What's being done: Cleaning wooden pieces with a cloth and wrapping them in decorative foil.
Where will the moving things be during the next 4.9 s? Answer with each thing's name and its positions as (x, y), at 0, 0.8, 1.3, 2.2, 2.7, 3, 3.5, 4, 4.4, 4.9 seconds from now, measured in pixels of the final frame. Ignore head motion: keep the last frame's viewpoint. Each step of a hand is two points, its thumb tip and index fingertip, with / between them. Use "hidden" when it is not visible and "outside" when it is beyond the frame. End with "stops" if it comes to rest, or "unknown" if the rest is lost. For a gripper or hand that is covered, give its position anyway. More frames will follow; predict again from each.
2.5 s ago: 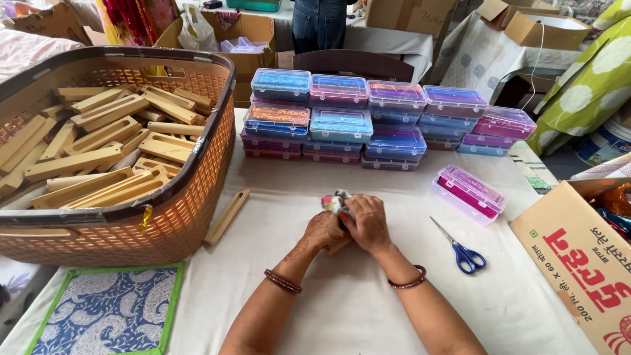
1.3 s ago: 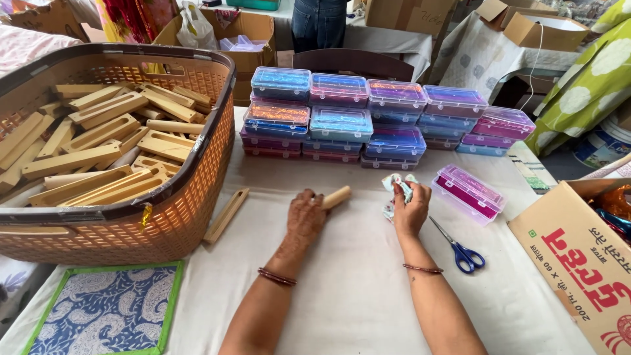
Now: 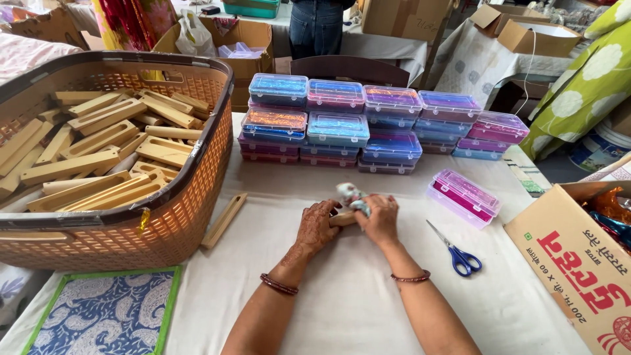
slotted wooden piece: (345, 217) (350, 215) (358, 213) (347, 215) (348, 215) (348, 214) (345, 196) (359, 215) (352, 198) (352, 206)
light blue floral cloth: (353, 198) (370, 201) (334, 202) (354, 198) (346, 196) (367, 192) (363, 180) (368, 213) (339, 231) (374, 204)
left hand: (339, 228)/(340, 207) (334, 229)/(326, 179) (331, 229)/(326, 179) (331, 229)/(337, 189) (339, 222)/(338, 207) (345, 223)/(345, 208) (342, 207)/(342, 197) (349, 212)/(356, 208) (330, 196)/(345, 201) (349, 220)/(343, 206)
right hand: (356, 211)/(359, 201) (377, 205)/(375, 200) (337, 218)/(334, 204) (358, 208)/(360, 199) (339, 221)/(340, 194) (364, 201)/(371, 188) (361, 206)/(356, 194) (383, 189)/(381, 191) (328, 225)/(334, 210) (371, 200)/(383, 195)

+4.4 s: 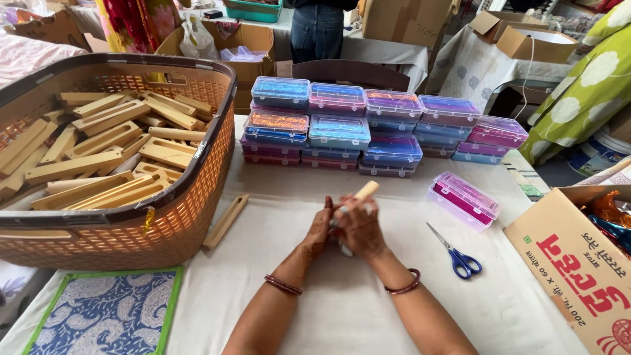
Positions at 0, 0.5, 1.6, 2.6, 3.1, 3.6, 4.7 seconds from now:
slotted wooden piece: (353, 202) (354, 210) (346, 211) (339, 225) (353, 213) (357, 212) (346, 204)
light blue floral cloth: (341, 235) (375, 208) (341, 241) (354, 219) (344, 230) (343, 230) (341, 234)
left hand: (331, 200)/(346, 205) (351, 224)/(344, 210) (330, 215)/(328, 209) (334, 223)/(331, 215) (327, 226)/(333, 212) (330, 218)/(328, 213) (331, 204)/(340, 206)
right hand: (329, 229)/(336, 214) (373, 204)/(384, 199) (337, 228)/(340, 214) (349, 215)/(353, 201) (338, 225)/(342, 211) (340, 223)/(343, 211) (340, 229)/(342, 215)

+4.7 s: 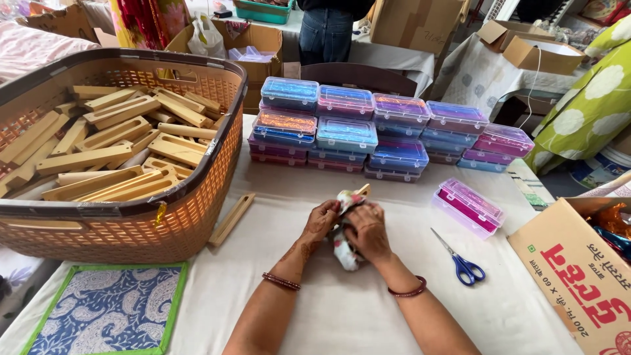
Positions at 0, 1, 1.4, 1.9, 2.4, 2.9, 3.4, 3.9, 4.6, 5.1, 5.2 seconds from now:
slotted wooden piece: (351, 201) (349, 214) (348, 213) (346, 212) (349, 193) (349, 200) (342, 207) (351, 214) (352, 221) stops
light blue floral cloth: (345, 231) (359, 231) (350, 243) (353, 243) (355, 226) (356, 227) (344, 266) (381, 203) (377, 196) stops
left hand: (336, 201)/(344, 204) (343, 206)/(347, 207) (341, 208)/(342, 208) (350, 226)/(347, 216) (344, 210)/(343, 193) (342, 204)/(348, 197) (335, 216)/(336, 201) (341, 224)/(348, 210) (346, 230)/(343, 216) stops
right hand: (344, 226)/(347, 212) (365, 208)/(366, 200) (354, 221)/(353, 214) (355, 226)/(359, 216) (348, 221)/(353, 208) (356, 212)/(360, 197) (335, 273)/(327, 245) (387, 203)/(387, 195) (375, 208)/(379, 195) (379, 212)/(381, 200) (378, 213)/(380, 201)

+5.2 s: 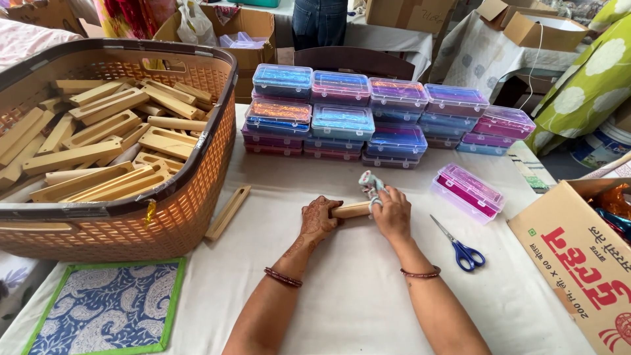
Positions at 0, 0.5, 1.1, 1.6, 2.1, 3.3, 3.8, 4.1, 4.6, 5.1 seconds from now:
slotted wooden piece: (350, 210) (348, 209) (346, 187) (358, 216) (346, 223) (331, 187) (349, 201) (343, 187) (351, 215) (341, 226)
light blue floral cloth: (372, 188) (361, 185) (375, 177) (380, 187) (352, 200) (339, 209) (360, 203) (338, 200) (381, 195) (354, 211)
left hand: (345, 221)/(341, 203) (343, 219)/(343, 204) (342, 199)/(340, 187) (348, 211)/(358, 206) (346, 203)/(354, 197) (324, 193)/(332, 184) (336, 200)/(344, 193) (330, 193)/(343, 191) (345, 208)/(352, 202) (348, 206)/(355, 209)
right hand: (375, 202)/(377, 190) (363, 198)/(369, 190) (373, 191)/(377, 182) (387, 188)/(392, 175) (346, 206)/(352, 186) (328, 229)/(324, 209) (366, 202)/(369, 181) (327, 229)/(325, 212) (392, 188)/(395, 182) (355, 198)/(360, 184)

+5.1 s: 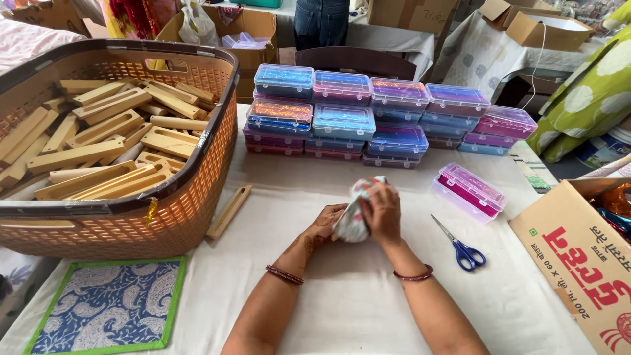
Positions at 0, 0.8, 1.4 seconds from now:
slotted wooden piece: (344, 227) (346, 222) (354, 213)
light blue floral cloth: (357, 212) (362, 203) (350, 196)
right hand: (357, 199)/(362, 185) (359, 200)/(360, 183) (337, 212)/(336, 193)

